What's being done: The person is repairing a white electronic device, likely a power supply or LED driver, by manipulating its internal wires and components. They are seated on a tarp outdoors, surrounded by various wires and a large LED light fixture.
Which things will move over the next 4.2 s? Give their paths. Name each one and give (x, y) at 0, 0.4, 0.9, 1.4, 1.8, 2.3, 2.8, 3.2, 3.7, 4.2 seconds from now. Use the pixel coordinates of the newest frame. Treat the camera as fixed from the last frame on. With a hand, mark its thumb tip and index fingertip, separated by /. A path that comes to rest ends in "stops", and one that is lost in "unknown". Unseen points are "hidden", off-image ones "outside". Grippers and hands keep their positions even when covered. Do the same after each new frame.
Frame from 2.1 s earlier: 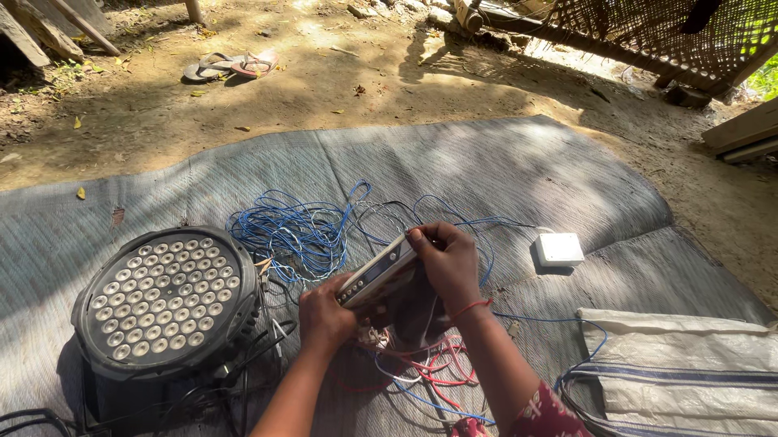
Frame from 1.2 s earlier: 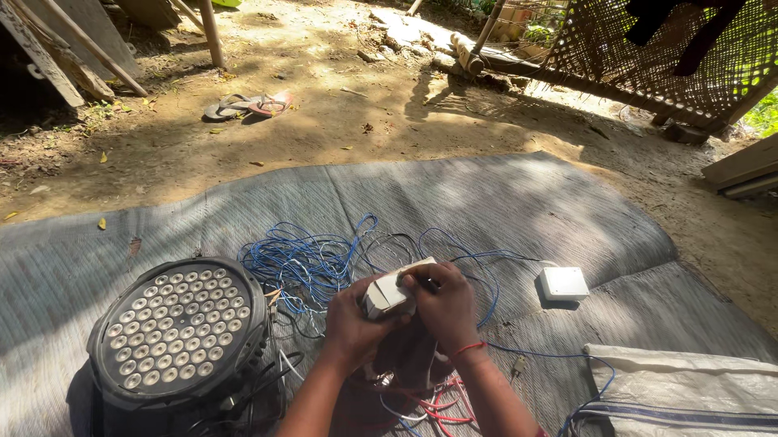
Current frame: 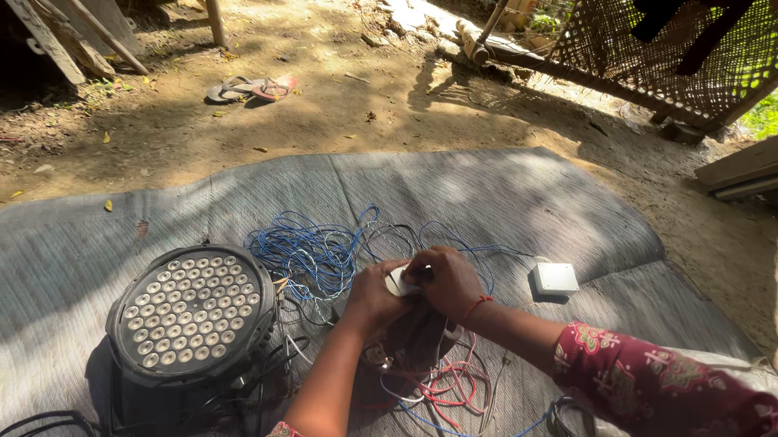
white electronic device with attached wires: (402, 280) (408, 280) (413, 266) (418, 267) (410, 271) (416, 272) (419, 267) stops
dark brown cloth: (419, 329) (427, 329) (421, 323) (421, 326) (421, 323) (434, 318) stops
left hand: (421, 294)/(412, 264) (428, 295)/(420, 264) (424, 283)/(415, 252) (423, 285)/(413, 253) (422, 286)/(416, 258) (432, 287)/(420, 256) (436, 282)/(421, 250) (433, 283)/(423, 251) (434, 281)/(428, 249) (437, 284)/(429, 253)
right hand: (410, 278)/(411, 272) (418, 281)/(414, 277) (418, 285)/(405, 280) (417, 290)/(403, 285) (407, 274)/(401, 269) (431, 262)/(429, 261) (435, 270)/(429, 265) stops

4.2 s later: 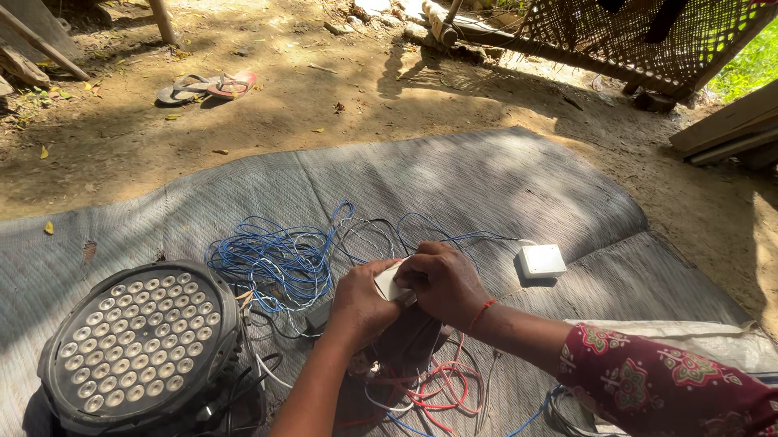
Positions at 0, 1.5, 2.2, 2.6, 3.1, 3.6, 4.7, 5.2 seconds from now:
dark brown cloth: (410, 334) (418, 328) (431, 315) (431, 310) (438, 311) (430, 311) (431, 315) (446, 312)
left hand: (411, 295)/(402, 262) (400, 302)/(401, 263) (400, 309)/(405, 267) (402, 307)/(396, 254) (400, 309)/(398, 260) (408, 303)/(399, 259) (402, 306)/(407, 261) (397, 307)/(394, 252)
right hand: (405, 280)/(403, 279) (416, 260)/(412, 256) (429, 252)/(425, 249) (409, 263)/(406, 260) (424, 265)/(423, 261) (403, 268)/(403, 263) (426, 263)/(423, 259) (435, 254)/(429, 250)

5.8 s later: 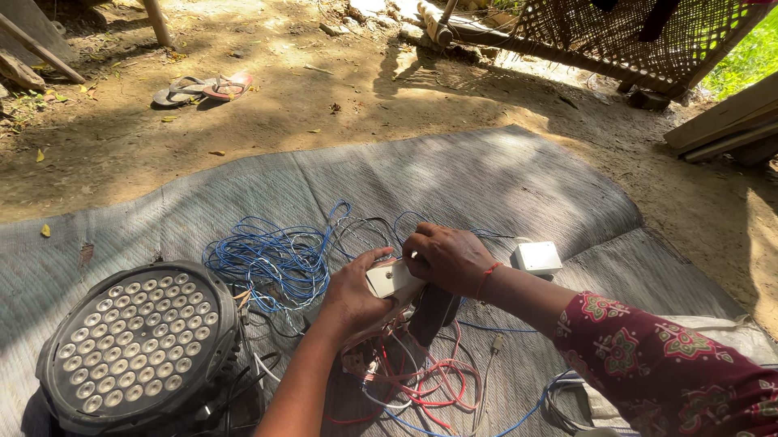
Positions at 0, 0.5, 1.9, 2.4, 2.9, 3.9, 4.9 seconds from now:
white electronic device with attached wires: (395, 279) (394, 279) (393, 277) (400, 276) (402, 270) (400, 266) (396, 263)
dark brown cloth: (433, 310) (430, 310) (423, 315) (422, 317) (423, 319) (416, 318) (421, 314)
left hand: (399, 301)/(389, 250) (393, 307)/(389, 251) (389, 302)/(391, 261) (397, 305)/(389, 251) (400, 287)/(387, 265) (406, 284)/(386, 266) (398, 290)/(381, 260)

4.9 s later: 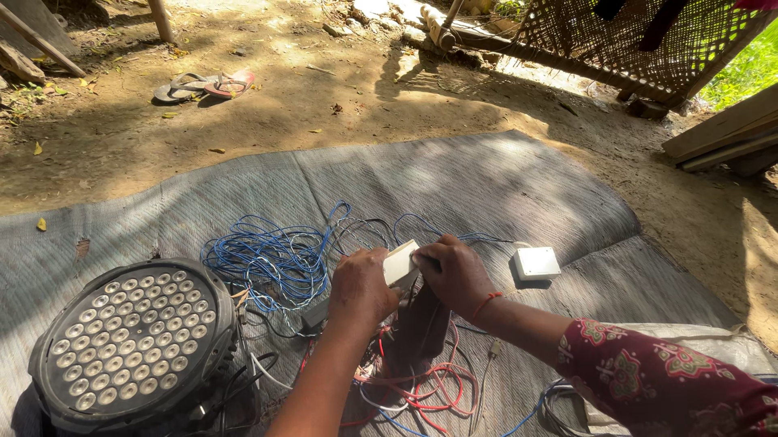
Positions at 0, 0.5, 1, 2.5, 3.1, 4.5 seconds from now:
right hand: (416, 260)/(416, 254) (411, 270)/(410, 264) (411, 262)/(407, 256) (415, 258)/(412, 249) (403, 281)/(399, 275) (406, 257)/(407, 251)

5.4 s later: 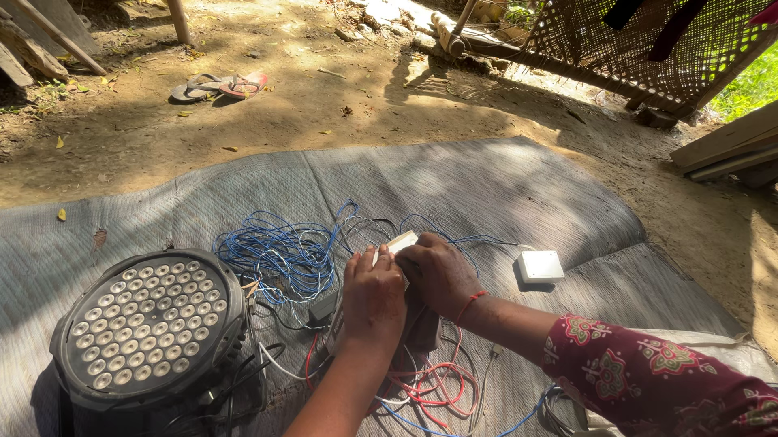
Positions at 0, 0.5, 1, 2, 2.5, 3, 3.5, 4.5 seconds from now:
right hand: (403, 264)/(403, 261) (408, 255)/(412, 255) (417, 248)/(418, 246) (407, 262)/(408, 260) (410, 257)/(412, 254) (415, 251)/(416, 251) (414, 256)/(415, 254) (408, 257)/(410, 256)

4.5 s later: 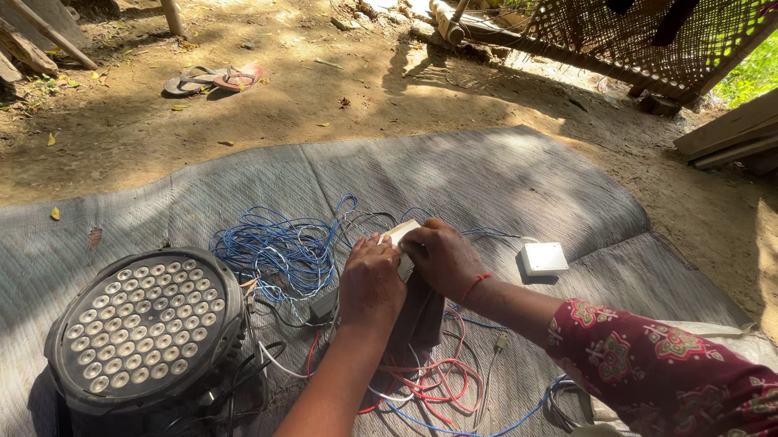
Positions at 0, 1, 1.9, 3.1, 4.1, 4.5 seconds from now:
white electronic device with attached wires: (397, 243) (398, 244) (398, 245) (400, 247) (394, 259) (390, 266)
left hand: (390, 256)/(394, 244) (391, 255)/(394, 244) (392, 258)/(394, 244) (394, 259)/(396, 249) (387, 286)/(376, 243) (393, 286)/(380, 264)
right hand: (408, 247)/(409, 246) (412, 240)/(413, 238) (415, 238)/(416, 236) (421, 229)/(424, 225) (404, 249)/(406, 244) (404, 258)/(405, 251)

